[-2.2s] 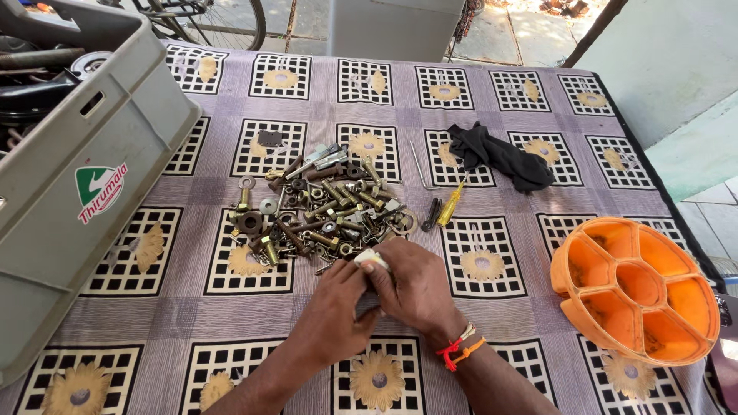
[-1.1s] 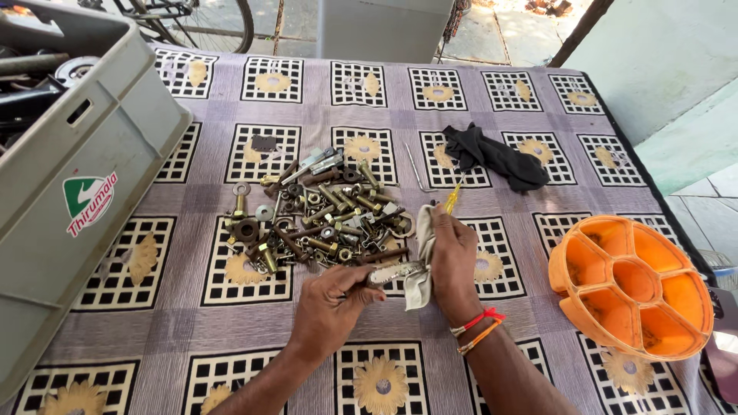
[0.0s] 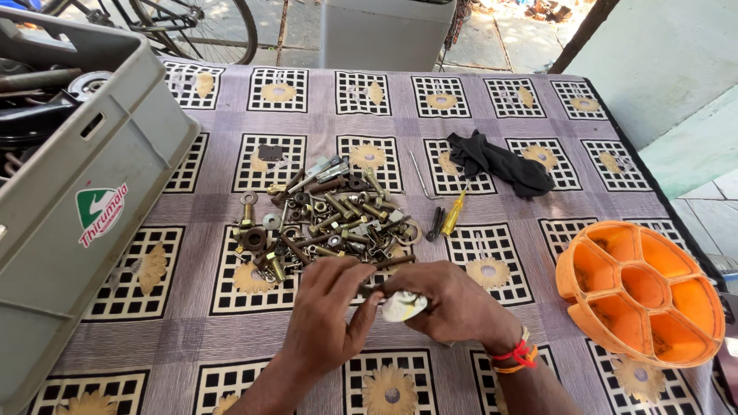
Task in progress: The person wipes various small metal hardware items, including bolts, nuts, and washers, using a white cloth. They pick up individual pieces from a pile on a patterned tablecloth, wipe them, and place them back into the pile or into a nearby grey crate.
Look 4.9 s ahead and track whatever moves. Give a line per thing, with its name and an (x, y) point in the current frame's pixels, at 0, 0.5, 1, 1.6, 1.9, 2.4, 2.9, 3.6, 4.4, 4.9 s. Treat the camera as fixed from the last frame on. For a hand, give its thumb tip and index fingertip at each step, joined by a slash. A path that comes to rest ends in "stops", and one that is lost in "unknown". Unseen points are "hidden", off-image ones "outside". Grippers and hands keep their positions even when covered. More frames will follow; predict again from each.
white cloth: (404, 305) (369, 310) (409, 285) (394, 289) (426, 308) (366, 266) (423, 274) (395, 285) (377, 292) (388, 293)
flat steel blade: (371, 289) (381, 288) (389, 286) (385, 293) (394, 296) (354, 280) (374, 264) (377, 330) (381, 310) (377, 295)
left hand: (376, 297)/(365, 276) (385, 318)/(383, 329) (371, 296)/(379, 315) (380, 302)/(385, 303) (372, 300)/(377, 317) (344, 272)/(361, 286) (368, 290)/(368, 303) (375, 299)/(390, 294) (371, 299)/(372, 285) (374, 300)/(373, 270)
right hand: (405, 315)/(384, 291) (378, 301)/(367, 287) (421, 234)/(400, 254) (404, 256)/(393, 261) (398, 250)/(380, 283) (367, 276)/(369, 247) (440, 223)/(405, 232) (384, 279)/(373, 248) (368, 273)/(359, 253) (388, 273)/(374, 262)

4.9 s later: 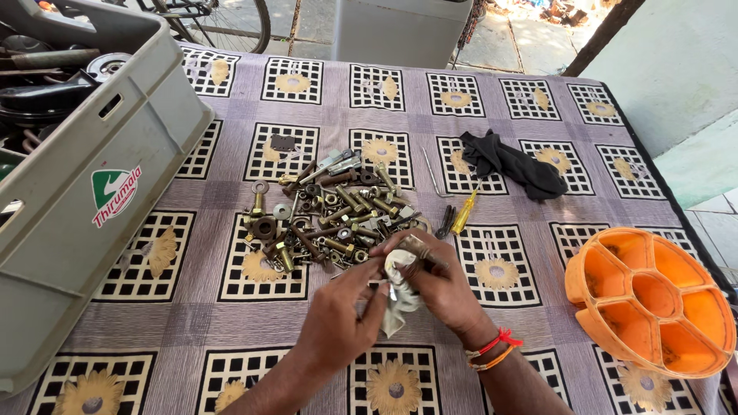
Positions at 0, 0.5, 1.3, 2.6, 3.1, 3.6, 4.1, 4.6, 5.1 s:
white cloth: (398, 286) (392, 311) (406, 293) (445, 279) (418, 248) (410, 249) (401, 261) (430, 248) (426, 251)
flat steel blade: (386, 288) (372, 277) (333, 241) hidden hidden hidden hidden hidden hidden
left hand: (384, 293)/(383, 263) (373, 281)/(380, 269) (342, 250)/(343, 224) (334, 229)/(338, 220) (363, 263)/(354, 257) (312, 232)/(306, 229) (300, 236)/(299, 223) (379, 271)/(381, 237) (323, 186)/(314, 173)
right hand: (399, 266)/(385, 255) (383, 289)/(363, 270) (393, 282)/(388, 267) (434, 258)/(436, 238) (422, 256)/(409, 216) (413, 253)/(402, 228) (404, 262)/(397, 243) (433, 253)/(423, 233) (425, 254)/(414, 234)

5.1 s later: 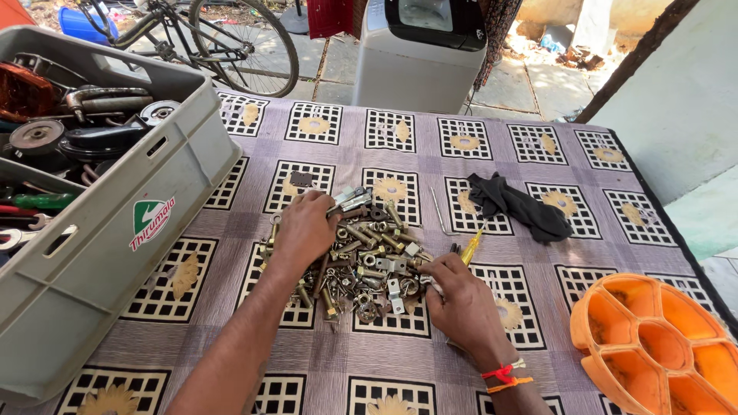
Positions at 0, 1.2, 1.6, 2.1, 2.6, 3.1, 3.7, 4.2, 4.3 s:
white cloth: (434, 285) (432, 283) (443, 286) (412, 315) (400, 314) (453, 299) (416, 311) (415, 307) (420, 303)
silver metal rod: (345, 203) (335, 212) (371, 240) (387, 260) (403, 280) (423, 304) hidden hidden hidden
left hand: (338, 218)/(330, 206) (312, 219)/(315, 220) (353, 265)/(364, 251) (402, 311)/(409, 304) (403, 315)/(397, 310) (406, 322)/(423, 330) (398, 323)/(406, 329) (403, 333)/(411, 325) (402, 331)/(419, 328)
right hand: (432, 287)/(422, 267) (432, 288)/(424, 269) (432, 273)/(433, 257) (428, 268)/(404, 262) (394, 300)/(391, 288) (479, 255)/(458, 256) (425, 286)/(416, 260) (407, 289)/(408, 289) (414, 285)/(407, 288)

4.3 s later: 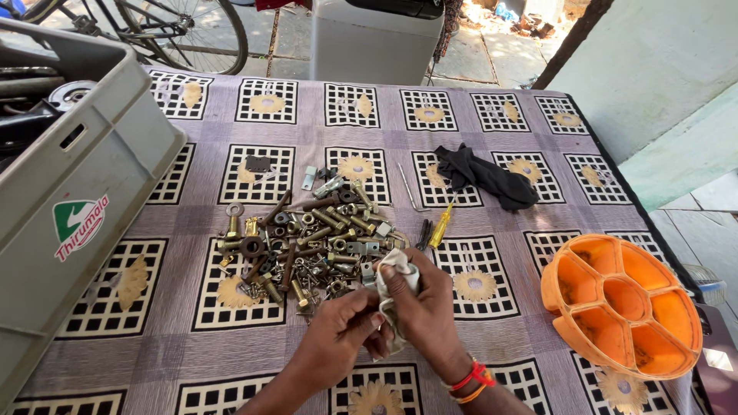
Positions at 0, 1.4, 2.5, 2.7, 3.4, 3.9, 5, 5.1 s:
white cloth: (394, 288) (395, 303) (392, 312) (390, 314) (387, 315) (460, 298) (408, 274) (408, 275)
silver metal rod: hidden (370, 301) (38, 220) outside hidden hidden hidden hidden
left hand: (377, 318)/(394, 313) (357, 290)/(362, 289) outside outside (114, 198)/(142, 202) (247, 238)/(252, 232) (333, 292)/(337, 274) (334, 290)/(336, 276)
right hand: (387, 270)/(380, 273) (381, 273)/(382, 273) (372, 297)/(371, 288) (373, 297)/(371, 287) (370, 288)/(368, 282) (448, 268)/(446, 249) (409, 282)/(389, 253) (409, 282)/(390, 254)

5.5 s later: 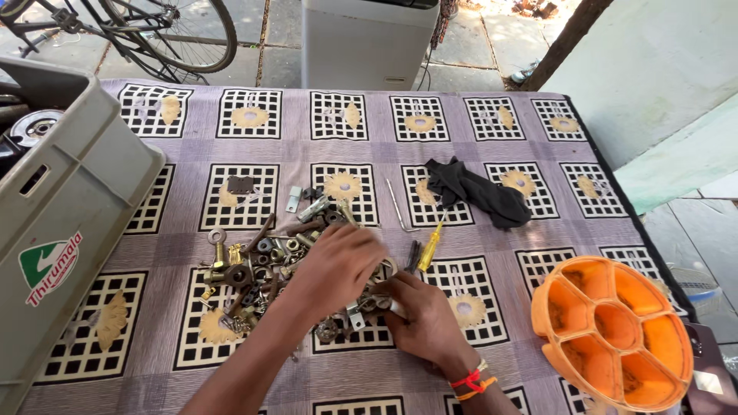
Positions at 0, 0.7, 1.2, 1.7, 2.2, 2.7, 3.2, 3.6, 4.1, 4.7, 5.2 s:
white cloth: (394, 308) (409, 307) (382, 339) (377, 332) (402, 346) (385, 316) (425, 320) (383, 333) (402, 378) outside (384, 382)
silver hex key: (395, 207) (363, 213) (354, 349) (365, 361) (373, 329) (369, 381) (366, 318) (360, 333) (371, 310) (330, 312) (349, 368)
left hand: (375, 262)/(383, 254) (358, 224)/(363, 223) (342, 312)/(350, 307) (371, 346)/(367, 327) (363, 352)/(368, 336) (367, 371)/(379, 383) (353, 349)/(364, 359) (353, 350)/(364, 360) (325, 336)/(346, 322) (300, 331)/(307, 276) (342, 378)/(358, 340)
right hand: (389, 313)/(376, 291) (401, 312)/(394, 292) (378, 321)/(368, 295) (376, 307)/(375, 290) (389, 295)/(381, 287) (383, 301)/(375, 288) (449, 264)/(435, 245) (376, 314)/(374, 294) (378, 316)/(376, 322) (327, 372)/(350, 375) (366, 325)/(364, 322)

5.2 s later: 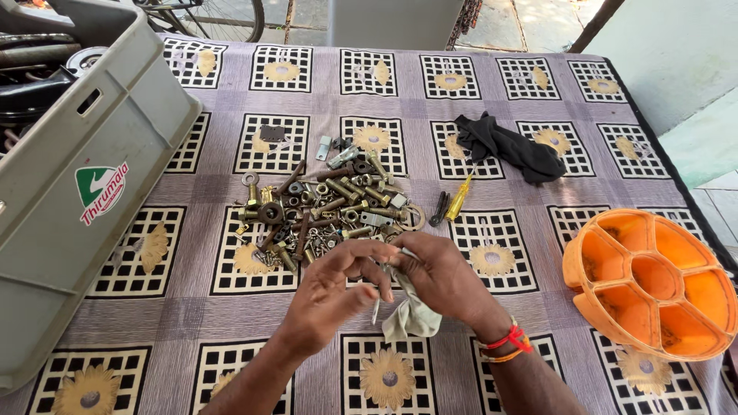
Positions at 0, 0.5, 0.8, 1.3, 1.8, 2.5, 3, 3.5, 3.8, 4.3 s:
white cloth: (411, 311) (420, 312) (398, 334) (399, 309) (388, 280) (419, 287) (391, 286) (371, 296) (377, 308) (397, 312)
silver hex key: (378, 294) (398, 241) (361, 238) (344, 241) (351, 297) (369, 248) hidden hidden hidden hidden
left hand: (375, 289)/(389, 260) (362, 267)/(364, 241) (337, 250)/(336, 212) (343, 248)/(348, 234) (371, 273)/(380, 256) (348, 248)/(358, 249) (362, 268)/(367, 272) (361, 264)/(365, 273) (360, 263)/(365, 265) (229, 189)/(241, 195)
right hand: (394, 258)/(392, 257) (416, 250)/(403, 261) (367, 289)/(373, 291) (395, 240)/(386, 264) (378, 283)/(377, 261) (399, 258)/(401, 246) (392, 247)/(389, 226) (374, 281)/(366, 256) (370, 275)/(368, 272) (389, 271)/(400, 280)

